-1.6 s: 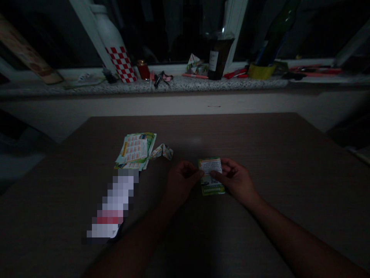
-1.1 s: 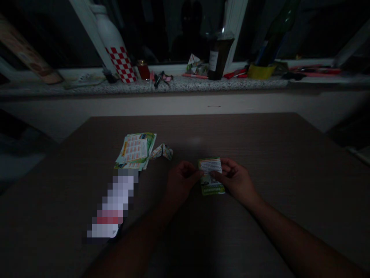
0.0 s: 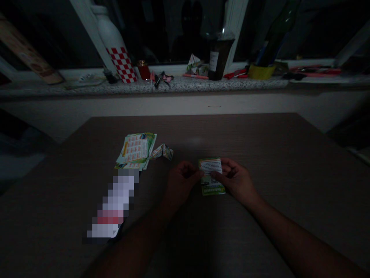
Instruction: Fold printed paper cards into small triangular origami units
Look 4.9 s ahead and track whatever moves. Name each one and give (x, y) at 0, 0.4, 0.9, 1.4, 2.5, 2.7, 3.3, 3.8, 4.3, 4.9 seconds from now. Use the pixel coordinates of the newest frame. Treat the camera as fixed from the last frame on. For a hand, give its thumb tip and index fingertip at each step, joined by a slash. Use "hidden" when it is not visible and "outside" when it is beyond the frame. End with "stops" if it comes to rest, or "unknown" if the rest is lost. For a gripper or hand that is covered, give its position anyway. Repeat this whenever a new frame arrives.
green and white printed paper card: (212, 177) (211, 176) (211, 177) (208, 174) (202, 179) (203, 179) (202, 179) (203, 166) (204, 162) (205, 169)
left hand: (205, 172)/(195, 173) (204, 172)/(195, 172) (204, 172)/(195, 172) (200, 169)/(190, 170) (193, 173)/(189, 173) (193, 173)/(189, 173) (193, 172)/(189, 173) (193, 167)/(188, 166) (194, 166)/(185, 165) (204, 175)/(204, 174)
right hand: (211, 173)/(214, 163) (212, 173)/(214, 163) (211, 173)/(214, 163) (214, 173)/(217, 159) (212, 179)/(210, 171) (214, 183)/(210, 169) (215, 192)/(213, 159) (222, 169)/(222, 169) (217, 169)/(216, 167) (213, 178)/(208, 175)

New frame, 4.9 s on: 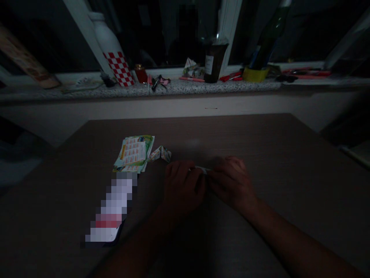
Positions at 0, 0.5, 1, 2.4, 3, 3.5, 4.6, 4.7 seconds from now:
green and white printed paper card: (202, 170) (205, 174) (203, 174) (207, 176) (205, 172) (209, 181) (204, 173) (205, 173)
left hand: (202, 176)/(202, 175) (203, 177)/(201, 179) (198, 173)/(196, 176) (203, 180)/(202, 183) (195, 179)/(195, 182) (204, 186)/(204, 189) (191, 170)/(189, 172) (191, 170)/(189, 171)
right hand: (210, 179)/(206, 176) (210, 181)/(205, 181) (209, 183)/(207, 181) (214, 181)/(214, 179) (231, 167)/(234, 170) (217, 180)/(217, 181) (219, 172)/(218, 178) (219, 173)/(218, 178)

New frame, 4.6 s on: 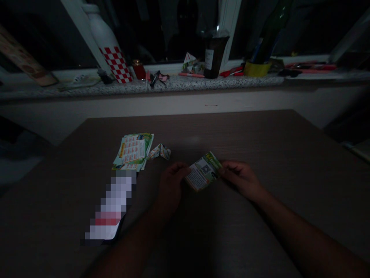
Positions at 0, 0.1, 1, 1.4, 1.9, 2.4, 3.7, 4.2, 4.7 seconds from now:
green and white printed paper card: (203, 171) (205, 171) (211, 174) (211, 171) (219, 181) (218, 180) (202, 171) (206, 172) (207, 181)
left hand: (190, 168)/(188, 170) (190, 168)/(188, 169) (204, 179)/(199, 164) (196, 170)/(194, 162) (194, 171)/(191, 159) (207, 182)/(203, 167) (198, 170)/(194, 163) (199, 171)/(196, 167) (209, 185)/(205, 169)
right hand: (219, 170)/(217, 176) (218, 171)/(218, 176) (219, 170)/(225, 177) (223, 166)/(228, 176) (226, 164)/(225, 173) (224, 163)/(221, 171) (212, 182)/(209, 168) (214, 185)/(214, 175) (210, 188)/(217, 184)

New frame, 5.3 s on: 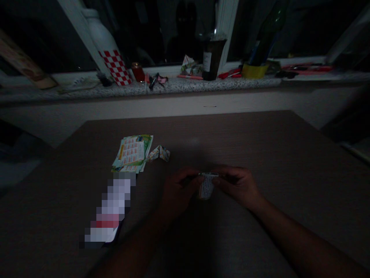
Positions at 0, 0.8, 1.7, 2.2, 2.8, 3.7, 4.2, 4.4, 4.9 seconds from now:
green and white printed paper card: (206, 185) (205, 183) (204, 183) (203, 180) (199, 176) (202, 170) (205, 180) (207, 186) (207, 182)
left hand: (202, 178)/(202, 178) (200, 177)/(204, 178) (197, 175)/(201, 177) (195, 173)/(198, 174) (192, 170)/(195, 170) (189, 174)/(188, 171) (200, 184)/(204, 183) (204, 188)/(207, 187) (208, 191)/(209, 191)
right hand: (212, 180)/(209, 177) (212, 180)/(209, 179) (211, 182)/(210, 183) (208, 182)/(209, 186) (206, 181)/(209, 186) (215, 173)/(212, 173) (211, 185)/(209, 183) (209, 188)/(209, 189) (212, 189)/(212, 192)

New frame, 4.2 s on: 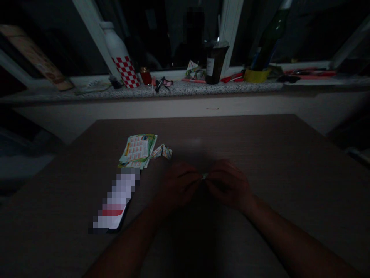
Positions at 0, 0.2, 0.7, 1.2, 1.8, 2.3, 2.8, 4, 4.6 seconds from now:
left hand: (200, 181)/(203, 180) (203, 185)/(206, 184) (207, 188)/(208, 188) (193, 180)/(195, 179) (197, 181)/(198, 180) (200, 181)/(199, 181) (205, 187)/(201, 179) (201, 184)/(202, 183) (202, 186)/(202, 188)
right hand: (210, 182)/(208, 180) (208, 185)/(208, 186) (211, 186)/(211, 189) (224, 175)/(224, 177) (213, 181)/(211, 180) (213, 176)/(212, 174) (202, 192)/(197, 174) (207, 185)/(205, 184) (208, 189)/(205, 189)

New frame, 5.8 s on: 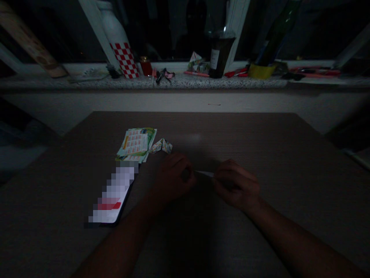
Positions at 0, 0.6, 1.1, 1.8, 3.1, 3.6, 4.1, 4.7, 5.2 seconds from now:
left hand: (191, 171)/(191, 173) (204, 180)/(207, 176) (205, 181)/(206, 183) (206, 184)/(207, 187) (193, 181)/(208, 164) (194, 175)/(198, 174) (197, 179)/(200, 182) (195, 192)/(202, 188) (196, 192)/(201, 190)
right hand: (215, 181)/(213, 181) (213, 181)/(211, 180) (213, 181)/(212, 181) (215, 180)/(215, 181) (212, 183)/(212, 186) (215, 180)/(208, 182) (213, 182)/(208, 179) (215, 186)/(205, 178) (209, 186)/(202, 177)

